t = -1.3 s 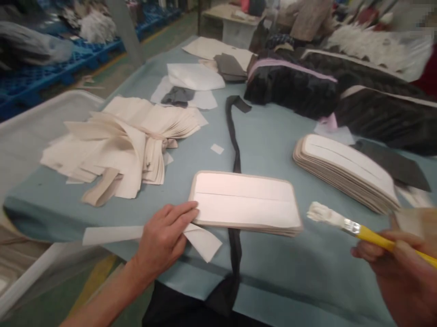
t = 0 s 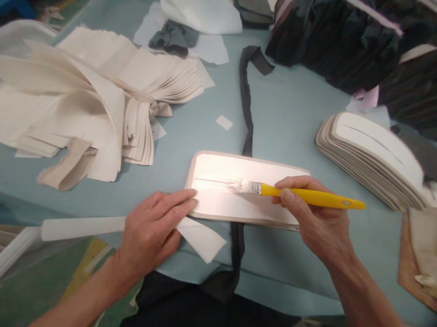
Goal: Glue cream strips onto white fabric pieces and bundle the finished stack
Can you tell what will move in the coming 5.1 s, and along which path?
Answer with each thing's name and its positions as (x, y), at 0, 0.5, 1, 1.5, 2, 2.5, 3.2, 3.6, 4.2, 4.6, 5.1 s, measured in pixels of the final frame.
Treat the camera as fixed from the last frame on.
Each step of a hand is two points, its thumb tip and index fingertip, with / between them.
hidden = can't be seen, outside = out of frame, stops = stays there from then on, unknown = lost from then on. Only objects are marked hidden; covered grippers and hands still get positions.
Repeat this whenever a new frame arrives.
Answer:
yellow-handled glue brush: (296, 195) (355, 205) (390, 209) (365, 211) (371, 288) (312, 291) (326, 285) (307, 275) (294, 279) (277, 272) (337, 302)
thin cream strip: hidden hidden hidden hidden hidden hidden (265, 257) (258, 250) (239, 277) (253, 227) (281, 268)
thin cream strip: (122, 224) (192, 232) (192, 233) (124, 228) (147, 217) (204, 265) (230, 299) (225, 293) (221, 271) (221, 251) (243, 275)
left hand: (175, 215)/(196, 204) (179, 218)/(203, 199) (178, 216)/(205, 199) (174, 218)/(196, 209) (176, 246)/(178, 212) (212, 277)/(232, 301) (231, 278)/(252, 298) (226, 269)/(243, 275) (230, 288)/(239, 272) (225, 287)/(232, 272) (242, 281)/(258, 281)
right hand: (278, 190)/(275, 190) (340, 198)/(329, 198) (374, 199)/(361, 202) (354, 201)/(340, 199) (327, 253)/(309, 245) (254, 280)/(266, 279) (283, 277)/(291, 278) (269, 265)/(283, 267) (254, 263)/(266, 263) (250, 258)/(259, 259) (295, 271)/(302, 268)

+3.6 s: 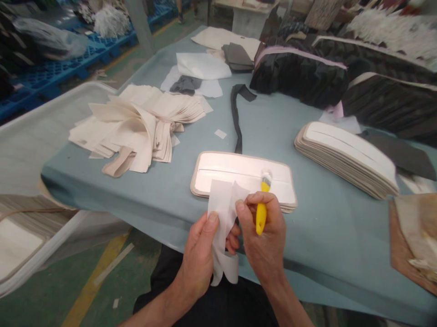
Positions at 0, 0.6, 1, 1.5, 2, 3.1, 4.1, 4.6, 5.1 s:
yellow-handled glue brush: (263, 204) (254, 205) (247, 207) (274, 210) (247, 156) (222, 155) (229, 158) (271, 161) (292, 162)
thin cream strip: (238, 200) (227, 214) (235, 184) (251, 203) (231, 176) (217, 169) (222, 175) (241, 177) (243, 177)
thin cream strip: (218, 232) (215, 215) (215, 201) (232, 226) (190, 225) (185, 199) (198, 182) (193, 182) (189, 181)
left hand: (218, 211)/(232, 227) (218, 214)/(229, 223) (214, 208)/(224, 222) (229, 223)/(245, 233) (187, 216)/(184, 226) (195, 192)/(177, 202) (193, 183)/(205, 172) (196, 179)/(202, 171) (196, 176)/(200, 170)
right hand: (241, 200)/(251, 204) (232, 198)/(242, 204) (230, 198)/(239, 207) (252, 197)/(262, 204) (228, 169)/(237, 167) (219, 168)/(215, 164) (223, 170)/(220, 165) (257, 174)/(262, 169) (276, 176)/(281, 170)

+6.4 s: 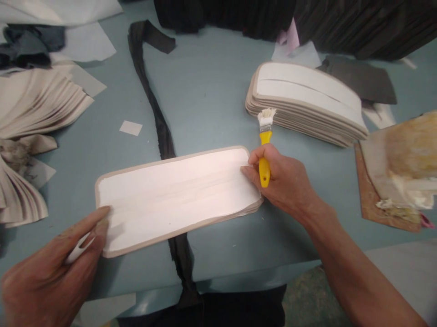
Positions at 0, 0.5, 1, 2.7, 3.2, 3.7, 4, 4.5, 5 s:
yellow-handled glue brush: (265, 149) (266, 150) (281, 149) (341, 80) (330, 85) (365, 81) (420, 91) (217, 169) (215, 179)
thin cream strip: hidden hidden (86, 241) hidden hidden (80, 232) (94, 236) (49, 265) (74, 264)
white fabric piece with beige border: (310, 89) (310, 89) (310, 89) (310, 89) (295, 100) (309, 94) (303, 112) (175, 189) (184, 197)
right hand: (248, 168)/(251, 165) (249, 169)/(252, 165) (258, 168)/(264, 167) (303, 107)/(318, 94) (293, 112)/(306, 101) (310, 123)/(333, 107) (320, 155)/(346, 124) (183, 252)/(208, 201) (190, 243)/(208, 207)

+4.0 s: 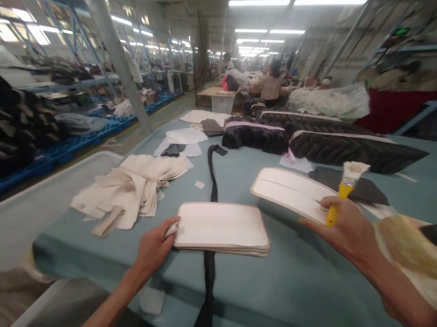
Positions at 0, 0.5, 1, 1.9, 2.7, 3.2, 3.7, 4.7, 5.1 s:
yellow-handled glue brush: (342, 194) (245, 204) (243, 211) (239, 213) (221, 213) (208, 214) (201, 215) (247, 214) (275, 216)
thin cream strip: (171, 231) (158, 233) (165, 238) (172, 246) (175, 246) (175, 245) (175, 245) (170, 247) (165, 244)
white fabric piece with beige border: (297, 193) (220, 215) (222, 225) stops
left hand: (174, 229)/(179, 218) (161, 225)/(169, 222) (166, 233)/(175, 224) (170, 244)/(180, 231) (171, 243)/(181, 232) (171, 241)/(180, 231) (173, 241)/(179, 233) (170, 245)/(178, 233) (178, 242)/(174, 232)
right hand: (303, 217)/(322, 204) (223, 239)/(238, 221) (224, 244)/(236, 228) (221, 243)/(232, 229) unknown

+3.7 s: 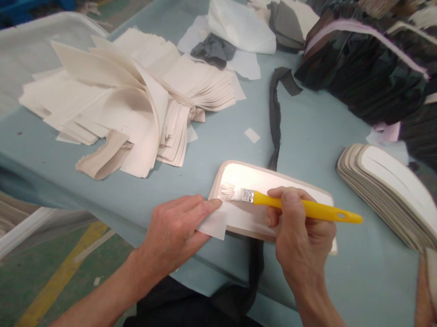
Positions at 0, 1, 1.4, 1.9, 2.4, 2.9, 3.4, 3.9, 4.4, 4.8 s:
yellow-handled glue brush: (290, 205) (365, 222) (404, 235) outside (424, 314) outside hidden (324, 275) (284, 188) (273, 179)
thin cream strip: (214, 223) (201, 218) (195, 213) (190, 242) (179, 306) outside hidden (259, 276) (251, 207) (244, 199)
left hand: (210, 216)/(219, 206) (198, 213)/(213, 201) (214, 215)/(203, 195) unknown
right hand: (282, 183)/(267, 197) (355, 206)/(330, 214) (395, 217)/(369, 224) outside/(405, 237) (369, 307)/(343, 283) outside unknown

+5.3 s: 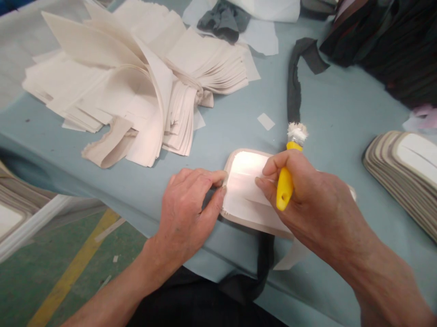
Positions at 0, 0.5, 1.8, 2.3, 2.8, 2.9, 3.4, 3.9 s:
yellow-handled glue brush: (290, 167) (287, 165) (376, 192) (401, 200) (404, 203) (403, 205) (400, 208) (395, 208)
thin cream strip: (256, 189) (254, 188) (292, 194) (296, 192) (296, 191) (297, 191) (291, 192) (289, 193)
left hand: (220, 187)/(225, 184) (224, 186)/(230, 179) (224, 188)/(232, 173) (222, 187)/(233, 172) (232, 182)/(232, 169) (233, 180)/(232, 168) (226, 179)/(225, 165) (229, 182)/(220, 163)
right hand: (267, 178)/(266, 177) (269, 178)/(263, 175) (336, 197)/(343, 194) (359, 203)/(362, 199) (362, 206)/(362, 202) (360, 206)/(362, 203) (356, 207)/(361, 206) (350, 207)/(357, 206)

